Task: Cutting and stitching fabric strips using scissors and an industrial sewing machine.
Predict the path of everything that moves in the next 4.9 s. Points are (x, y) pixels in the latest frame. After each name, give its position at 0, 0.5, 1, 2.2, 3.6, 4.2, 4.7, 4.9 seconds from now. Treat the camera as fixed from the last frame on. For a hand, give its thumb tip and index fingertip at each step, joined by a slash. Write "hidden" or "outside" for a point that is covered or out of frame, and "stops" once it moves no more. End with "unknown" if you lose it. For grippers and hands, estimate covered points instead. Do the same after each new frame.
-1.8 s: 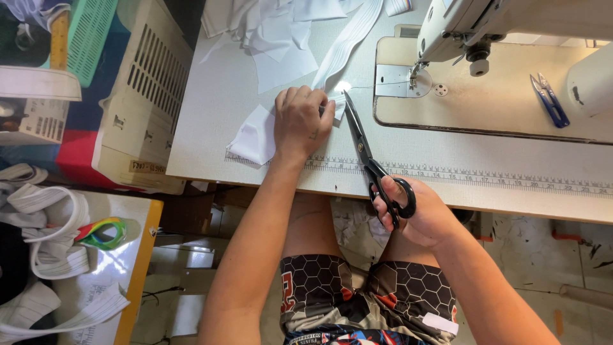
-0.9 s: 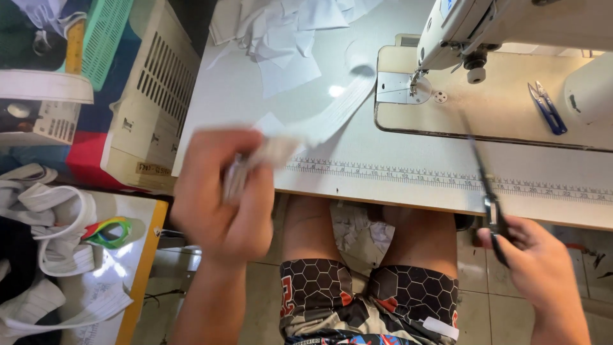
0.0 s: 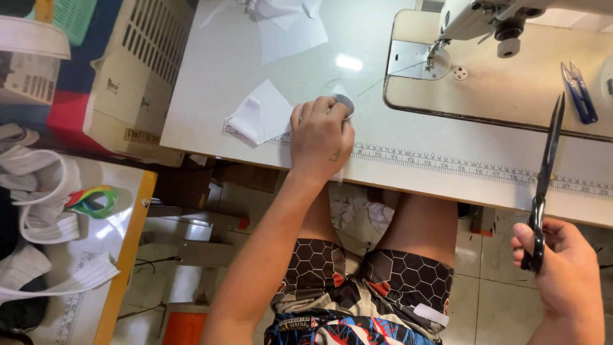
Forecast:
large black tailor scissors: (540, 196) (417, 246) (396, 216) (390, 196) (522, 148) stops
white striped fabric strip: (339, 107) (346, 143) (351, 141) (359, 150) (413, 195) (410, 155) stops
left hand: (343, 125)/(345, 118) (373, 138)/(374, 136) (367, 140)/(370, 138) (366, 149)/(370, 148) (399, 201)/(415, 187) (419, 94)/(429, 83) (425, 78)/(425, 65) (426, 76)/(422, 65)
right hand: (517, 227)/(530, 224) (460, 306)/(409, 286) (427, 272)/(395, 260) (408, 252)/(389, 244) (469, 216)/(468, 193) (439, 91)/(436, 90) (430, 91)/(431, 72) (428, 92)/(429, 75)

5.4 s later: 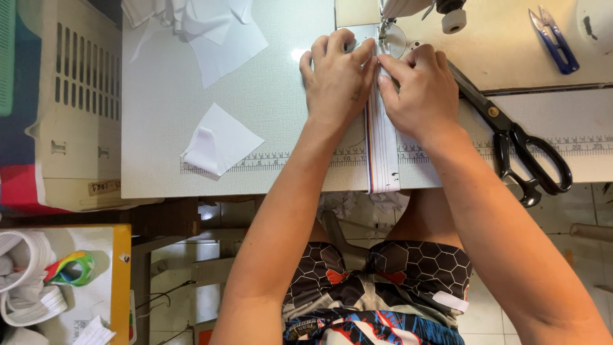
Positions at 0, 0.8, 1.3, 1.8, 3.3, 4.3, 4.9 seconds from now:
right hand: (383, 76)/(380, 53) (387, 102)/(387, 79) (380, 108)/(381, 76) (380, 109)/(380, 78) (380, 110)/(379, 82) stops

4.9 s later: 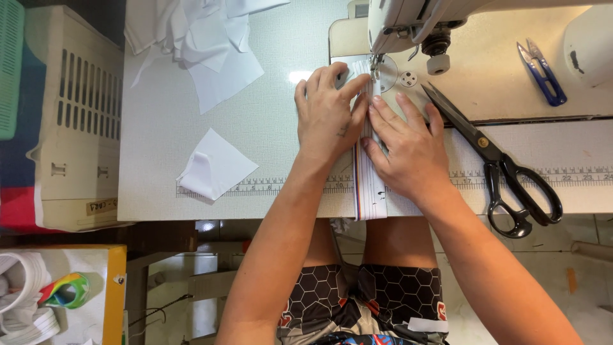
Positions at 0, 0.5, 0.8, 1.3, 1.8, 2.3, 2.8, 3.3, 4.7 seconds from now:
white striped fabric strip: (369, 172) (368, 171) (367, 171) (449, 155) (373, 165) (372, 154) (369, 142) (372, 136) (372, 134)
black fabric piece: hidden hidden hidden (6, 214) outside (452, 298) (507, 297) (507, 297) hidden
left hand: (364, 97)/(368, 79) (364, 96)/(368, 78) (349, 118)/(350, 94) outside outside outside/(555, 330) (382, 200)/(375, 172) stops
right hand: (370, 141)/(369, 111) (369, 140)/(370, 110) (365, 140)/(370, 108) (457, 127)/(474, 93) (374, 136)/(382, 102) (373, 132)/(380, 97) (368, 138)/(373, 105) stops

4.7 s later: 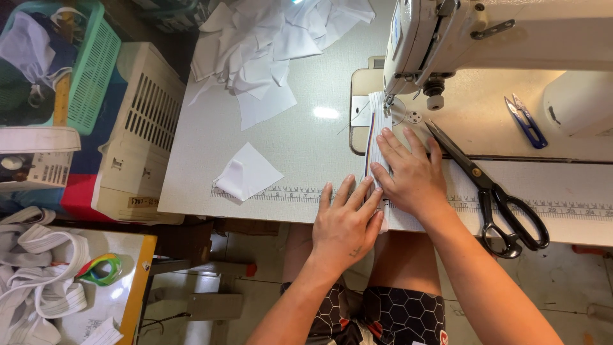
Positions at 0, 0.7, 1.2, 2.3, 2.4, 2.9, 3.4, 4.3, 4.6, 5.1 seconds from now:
white striped fabric strip: (377, 158) (376, 157) (375, 156) (373, 149) (373, 149) (372, 147) (374, 143) (373, 139) (373, 136) (374, 133)

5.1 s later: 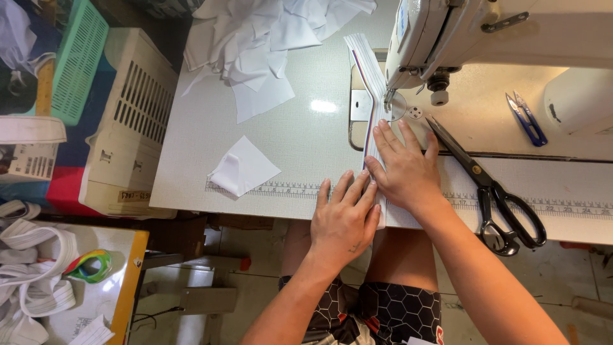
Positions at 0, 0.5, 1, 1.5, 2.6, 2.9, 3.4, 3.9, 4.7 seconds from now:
white striped fabric strip: (374, 128) (373, 125) (374, 121) (376, 119) (377, 113) (377, 111) (378, 109) (378, 106) (378, 96)
left hand: (379, 206)/(377, 182) (379, 205)/(376, 181) (379, 205)/(374, 180) (379, 205)/(373, 178) (376, 203)/(372, 178) (370, 201)/(372, 178) (371, 202)/(368, 180) (370, 201)/(365, 178) (373, 197)/(364, 173)

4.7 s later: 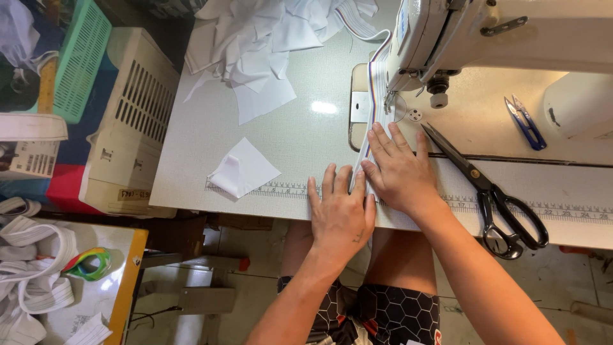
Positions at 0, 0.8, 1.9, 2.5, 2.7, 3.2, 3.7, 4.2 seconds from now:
white striped fabric strip: (377, 98) (374, 79) (370, 59) (369, 48) (370, 43) (370, 42) (366, 54) (342, 78)
left hand: (371, 198)/(362, 174) (375, 191)/(367, 160) (368, 186)/(369, 150) (368, 186)/(365, 149) (358, 167)/(362, 142) (368, 100)/(370, 91) (365, 115)/(362, 110) (298, 104)/(298, 127)
right hand: (362, 163)/(370, 135) (369, 159)/(371, 134) (373, 156)/(372, 131) (367, 153)/(368, 127) (365, 153)/(368, 126) (365, 156)/(369, 134) (437, 181)/(432, 168) (493, 229)/(508, 200)

